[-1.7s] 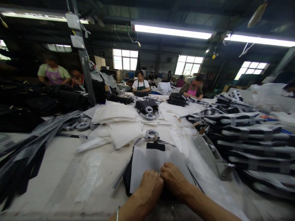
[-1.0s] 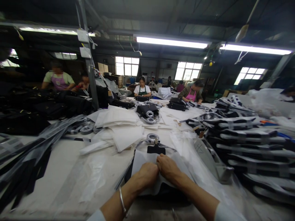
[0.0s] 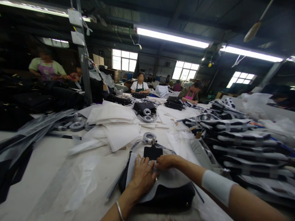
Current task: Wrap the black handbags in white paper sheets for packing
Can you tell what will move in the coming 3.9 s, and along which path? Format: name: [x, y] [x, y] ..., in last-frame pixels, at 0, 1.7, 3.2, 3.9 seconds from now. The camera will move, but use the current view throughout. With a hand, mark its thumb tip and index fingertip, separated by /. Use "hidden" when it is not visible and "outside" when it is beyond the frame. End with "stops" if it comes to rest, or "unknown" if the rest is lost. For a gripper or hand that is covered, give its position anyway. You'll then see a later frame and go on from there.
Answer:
black handbag with gold clasp: [155, 178] [152, 172] [156, 182] [157, 182]
thin white wrapping sheet: [154, 176] [155, 177] [156, 183] [157, 184]
left hand: [157, 172]/[154, 162] [142, 156]/[143, 158] [156, 189]/[159, 185] [158, 190]/[159, 184]
right hand: [156, 168]/[158, 168] [153, 170]/[153, 168] [161, 193]/[157, 179] [160, 190]/[157, 185]

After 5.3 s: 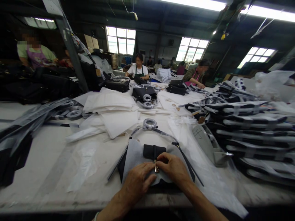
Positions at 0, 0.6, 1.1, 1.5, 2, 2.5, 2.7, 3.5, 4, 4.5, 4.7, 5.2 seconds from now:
thin white wrapping sheet: [154, 166] [154, 165] [154, 166] [155, 164] [154, 166] [148, 166] [148, 165] [152, 164] [152, 165] [154, 165] stops
left hand: [154, 176]/[158, 168] [152, 178]/[157, 172] [152, 178]/[158, 175] [154, 177]/[159, 176] [154, 178]/[160, 174] [152, 181]/[159, 179] [151, 183]/[159, 179] [151, 182]/[160, 176] [151, 175]/[155, 170] [156, 168]/[155, 168] [157, 168]/[156, 166] [154, 165]/[154, 164]
right hand: [158, 163]/[157, 162] [157, 163]/[158, 161] [158, 163]/[157, 164] [160, 163]/[157, 164] [158, 165]/[159, 168] unknown

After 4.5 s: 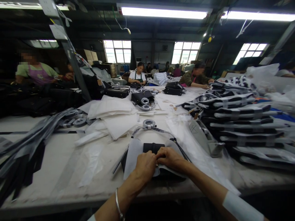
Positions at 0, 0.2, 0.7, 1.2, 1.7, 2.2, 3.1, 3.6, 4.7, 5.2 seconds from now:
left hand: [155, 162]/[155, 162] [157, 161]/[155, 161] [154, 159]/[154, 158] [155, 165]/[156, 154] [152, 169]/[155, 152] [149, 168]/[154, 151] [149, 163]/[155, 155] [154, 164]/[157, 159] [147, 162]/[152, 164] [146, 165]/[152, 165]
right hand: [157, 161]/[154, 162] [159, 160]/[156, 163] [162, 157]/[155, 155] [160, 161]/[160, 164] [159, 166]/[159, 166] [157, 169]/[160, 164] [158, 162]/[159, 164] [159, 164]/[159, 165] [154, 162]/[152, 161] [156, 163]/[155, 161]

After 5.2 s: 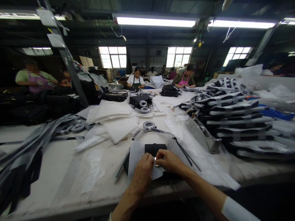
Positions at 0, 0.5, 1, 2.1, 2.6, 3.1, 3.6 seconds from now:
right hand: [158, 163]/[158, 161] [158, 159]/[158, 162] [159, 160]/[159, 161] [160, 147]/[162, 147] [167, 144]/[167, 146] [161, 146]/[167, 146] [161, 141]/[163, 138]

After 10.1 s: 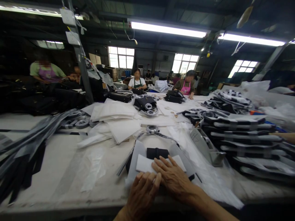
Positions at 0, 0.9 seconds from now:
left hand: [156, 185]/[162, 173] [161, 179]/[162, 167]
right hand: [159, 176]/[151, 166] [163, 186]/[162, 167]

